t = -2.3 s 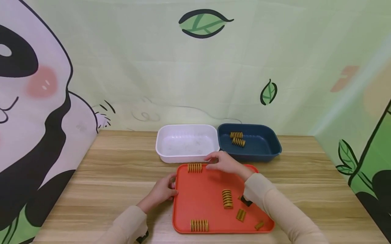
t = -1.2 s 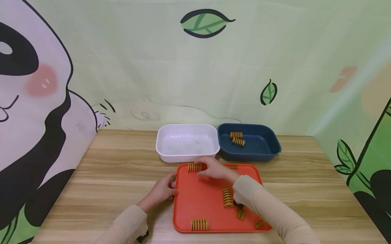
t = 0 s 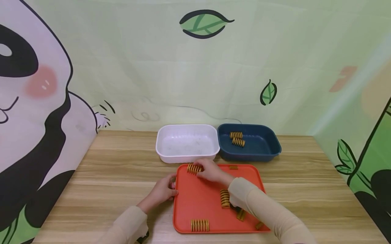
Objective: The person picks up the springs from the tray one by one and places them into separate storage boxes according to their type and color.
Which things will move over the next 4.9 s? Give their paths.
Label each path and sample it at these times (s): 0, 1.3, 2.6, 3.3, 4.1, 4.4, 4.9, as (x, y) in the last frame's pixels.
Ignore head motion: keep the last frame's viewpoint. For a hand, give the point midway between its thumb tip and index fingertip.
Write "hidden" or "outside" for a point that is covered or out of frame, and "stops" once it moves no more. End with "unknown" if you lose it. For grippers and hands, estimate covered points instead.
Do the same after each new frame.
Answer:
large yellow coil spring: (194, 169) (198, 167) (204, 154) (213, 146) (224, 139) (227, 138) (230, 139)
right hand: (192, 166) (197, 162) (203, 152) (211, 144) (221, 138) (224, 137) (227, 137)

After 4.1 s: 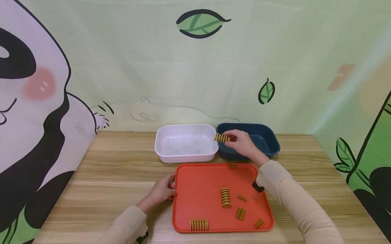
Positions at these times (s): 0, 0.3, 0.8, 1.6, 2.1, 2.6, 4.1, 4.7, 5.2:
large yellow coil spring: (222, 138) (225, 137) (229, 138) (233, 139) (233, 140) (232, 141) (232, 144) stops
right hand: (220, 137) (223, 137) (226, 137) (229, 138) stops

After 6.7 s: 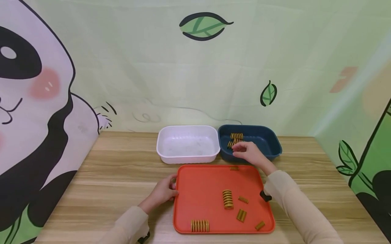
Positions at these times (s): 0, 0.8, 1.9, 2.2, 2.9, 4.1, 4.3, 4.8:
small thin yellow spring: (235, 168) (235, 168) (234, 168) (234, 169) (234, 171) (230, 166) (229, 164) (226, 160)
right hand: (228, 149) (226, 157) (227, 165) (228, 166) (228, 167) (225, 163) (224, 162) (221, 158)

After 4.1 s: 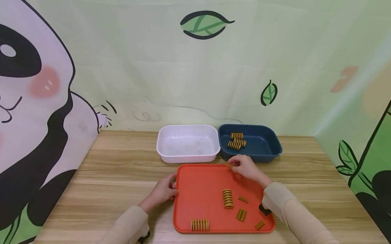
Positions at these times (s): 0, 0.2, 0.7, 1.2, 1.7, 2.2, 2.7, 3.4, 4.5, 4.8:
small thin yellow spring: (230, 165) (229, 164) (226, 159) (222, 155) (218, 151) (214, 147) (210, 145) (206, 145) (200, 146) (197, 146)
right hand: (225, 162) (224, 161) (221, 157) (218, 153) (215, 149) (211, 146) (208, 144) (203, 144) (198, 145) (195, 144)

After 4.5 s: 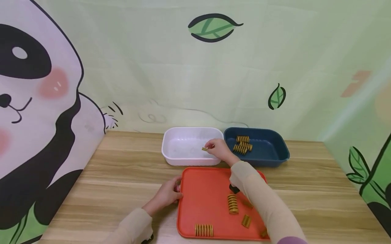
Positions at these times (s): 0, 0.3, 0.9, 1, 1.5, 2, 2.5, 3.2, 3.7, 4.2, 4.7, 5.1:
right hand: (203, 147) (200, 147) (198, 146) (198, 146) (197, 147) (198, 148) (198, 148) (197, 144) (199, 143) (201, 145) (204, 149) (206, 155)

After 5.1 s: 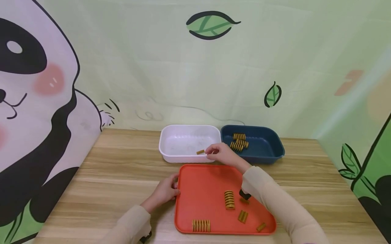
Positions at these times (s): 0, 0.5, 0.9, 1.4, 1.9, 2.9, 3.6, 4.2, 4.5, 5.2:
large yellow coil spring: (230, 200) (230, 200) (230, 200) (230, 200) (230, 200) (230, 200) (226, 200) (219, 197) (219, 193) (222, 189)
right hand: (203, 152) (206, 158) (208, 164) (210, 172) (212, 178) (221, 187) (221, 190) (217, 188) (215, 186) (216, 184)

